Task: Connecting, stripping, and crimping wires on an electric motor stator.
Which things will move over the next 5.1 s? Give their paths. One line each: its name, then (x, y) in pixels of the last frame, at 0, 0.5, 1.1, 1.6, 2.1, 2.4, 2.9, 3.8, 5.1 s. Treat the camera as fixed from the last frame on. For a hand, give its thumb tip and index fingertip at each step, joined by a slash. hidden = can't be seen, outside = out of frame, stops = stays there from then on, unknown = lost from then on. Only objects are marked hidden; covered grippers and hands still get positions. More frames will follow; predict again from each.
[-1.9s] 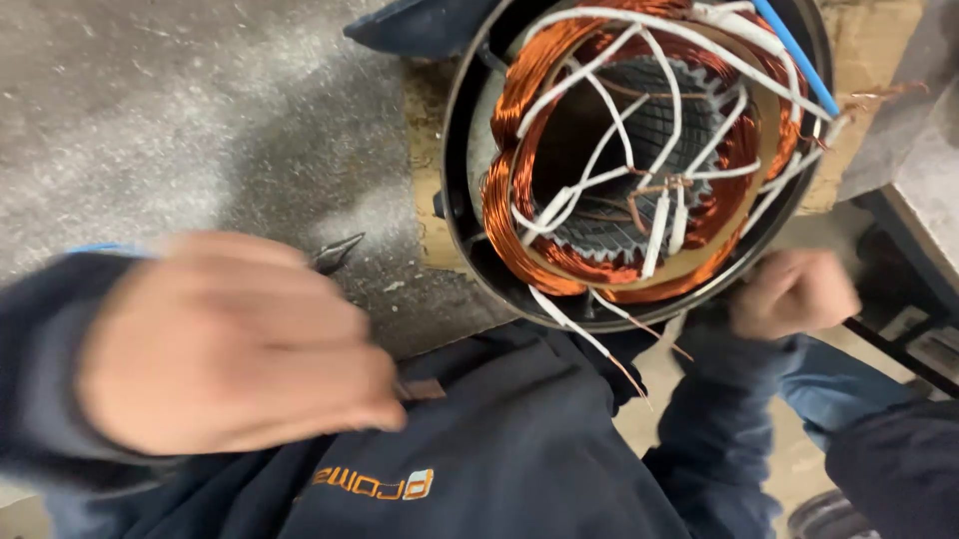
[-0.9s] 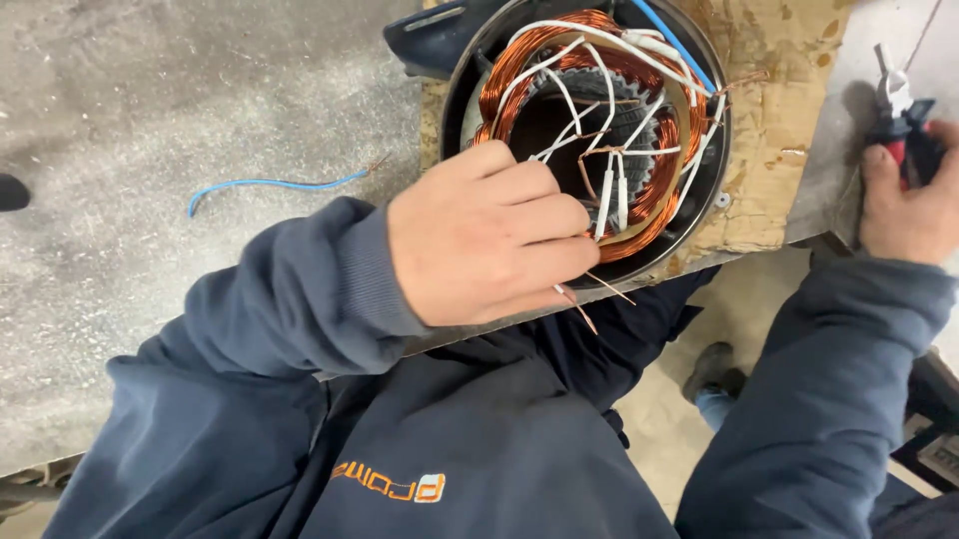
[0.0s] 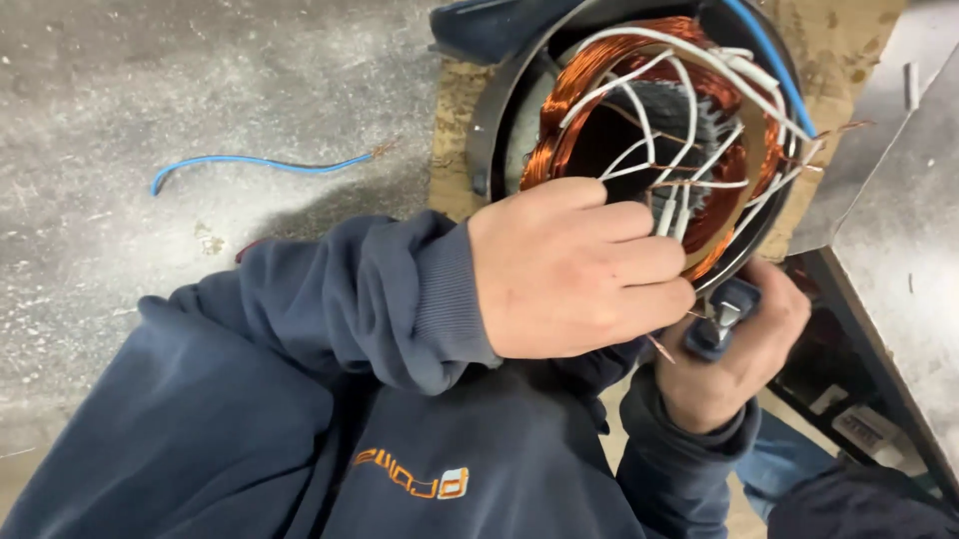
red and navy diagonal cutters: (721, 319) (705, 309) (703, 310) (699, 307) (840, 227) (788, 180) (805, 212) stops
left hand: (646, 296)/(652, 292) (633, 284)/(638, 282) (636, 286)/(650, 286) (626, 292)/(640, 291) (633, 301)/(641, 294) (646, 291)/(638, 277) (584, 267)/(611, 259) (572, 288)/(603, 278) (622, 300)/(665, 293)
right hand: (695, 291)/(750, 263) (676, 297)/(747, 253) (670, 288)/(745, 252) (652, 265)/(723, 242) (777, 227)/(818, 197) (767, 200)/(805, 175) (668, 284)/(715, 267) (633, 292)/(651, 274) (636, 298)/(671, 294)

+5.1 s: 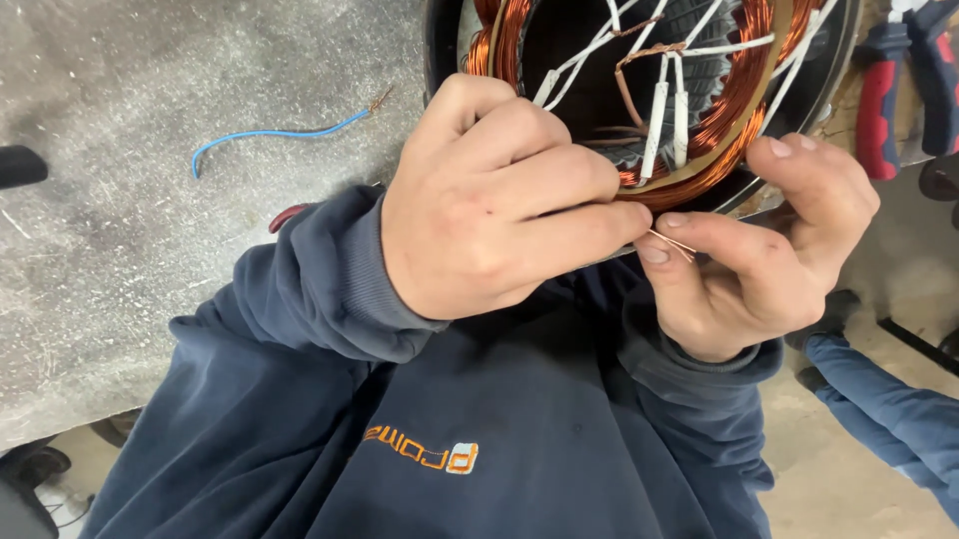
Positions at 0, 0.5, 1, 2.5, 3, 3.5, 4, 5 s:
left hand: (579, 226)/(629, 211) (584, 240)/(616, 227) (585, 232)/(610, 220) (585, 245)/(598, 232) (574, 246)/(609, 225) (593, 253)/(604, 237) (590, 253)/(592, 242) (583, 249)/(590, 232)
right hand: (627, 225)/(676, 216) (633, 250)/(674, 240) (703, 296)/(738, 266) (588, 272)/(635, 254) (603, 260)/(648, 239) (611, 277)/(654, 242) (614, 271)/(645, 246) (619, 245)/(638, 233)

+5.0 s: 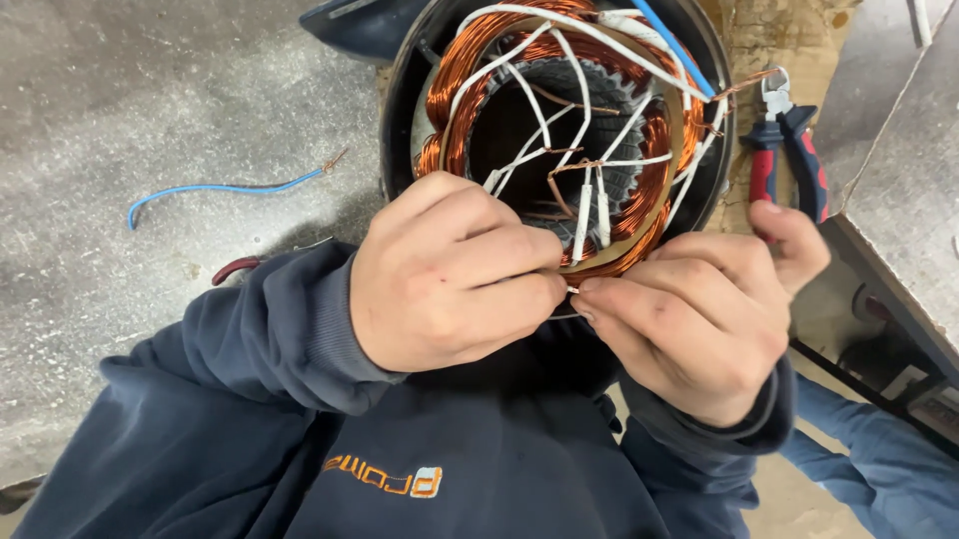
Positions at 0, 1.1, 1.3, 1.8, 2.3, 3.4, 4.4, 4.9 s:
left hand: (549, 298)/(555, 285) (521, 310)/(540, 287) (506, 305)/(524, 289) (494, 294)/(515, 280) (505, 309)/(524, 291) (598, 499)/(636, 515) (549, 300)/(554, 287) (548, 307)/(544, 311)
right hand: (579, 290)/(595, 280) (580, 292)/(592, 281) (568, 298)/(588, 284) (572, 295)/(594, 284) (633, 326)/(707, 306) (585, 363)/(593, 349) (537, 342)/(590, 297) (653, 392)/(655, 362)

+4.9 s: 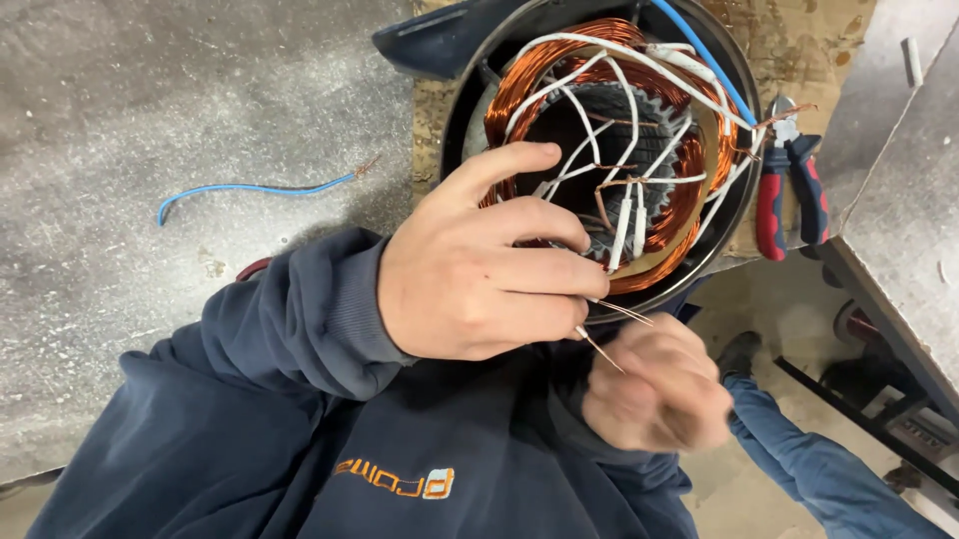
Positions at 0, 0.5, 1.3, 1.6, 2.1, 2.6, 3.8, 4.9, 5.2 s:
left hand: (558, 312)/(555, 316) (555, 311)/(559, 308) (566, 285)/(574, 282) (574, 288)/(568, 280) (562, 281)/(569, 275) (567, 288)/(567, 287) (567, 284)/(560, 281) (569, 291)/(566, 284) (586, 284)/(570, 272)
right hand: (653, 398)/(654, 373) (557, 333)/(598, 301) (602, 295)/(657, 271) (606, 284)/(634, 267) (616, 284)/(625, 270) (624, 285)/(627, 275) (636, 287)/(678, 267) (611, 292)/(651, 269) (669, 275)/(681, 264)

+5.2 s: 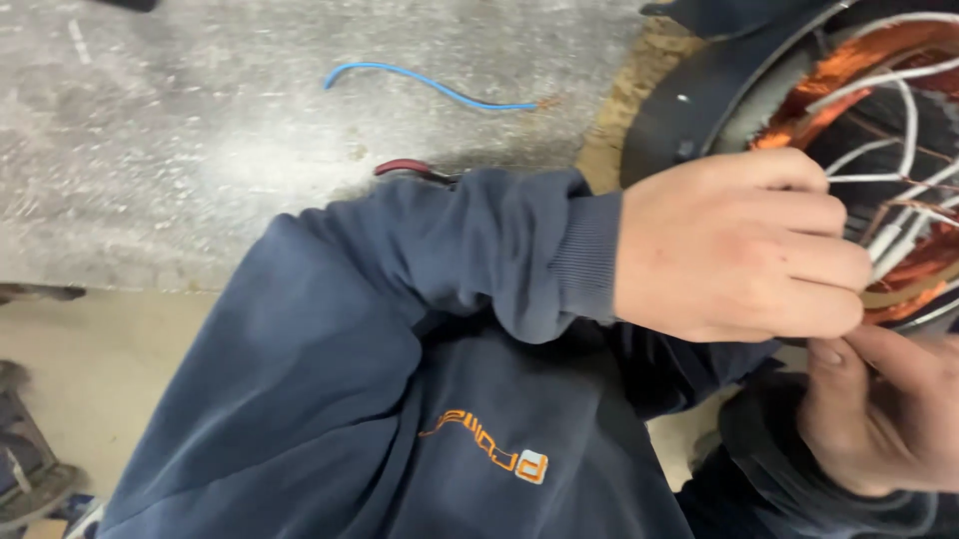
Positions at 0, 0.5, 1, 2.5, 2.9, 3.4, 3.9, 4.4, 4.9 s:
short blue wire with stripped end: (432, 84) (432, 84) (432, 84) (432, 84) (432, 84) (432, 84) (396, 26) (635, 368) (703, 396)
left hand: (814, 323)/(812, 305) (792, 322)/(807, 311) (782, 297)/(802, 300) (755, 277)/(787, 274) (739, 277)/(797, 269) (531, 92)/(559, 57) (549, 86)/(561, 73) (667, 381)/(675, 373) (686, 402)/(688, 402)
right hand: (827, 342)/(845, 335) (816, 338)/(845, 328) (790, 350)/(838, 342) (721, 348)/(806, 307) (674, 350)/(682, 331) (660, 317)/(661, 297) (659, 318)/(661, 297) (725, 396)/(727, 357) (810, 442)/(778, 411)

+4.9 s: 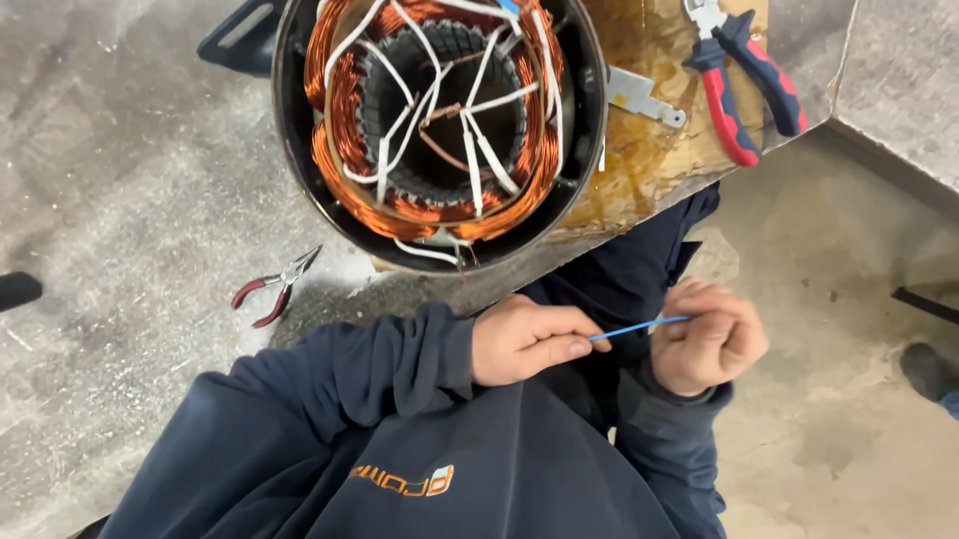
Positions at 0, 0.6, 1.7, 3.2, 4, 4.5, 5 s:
short blue wire with stripped end: (632, 328) (682, 301) (539, 268) (573, 268) (569, 271) (606, 235) (590, 180)
left hand: (582, 351)/(598, 346) (557, 362)/(576, 346) (462, 257)/(463, 236) (477, 252)/(482, 235) (489, 259)/(477, 244) (484, 250)/(481, 244) (469, 245)/(461, 243)
right hand: (718, 323)/(690, 306) (687, 313)/(664, 292) (543, 285)/(548, 276) (579, 285)/(592, 285) (576, 279)/(591, 282) (632, 252)/(642, 222) (669, 161)/(703, 145)

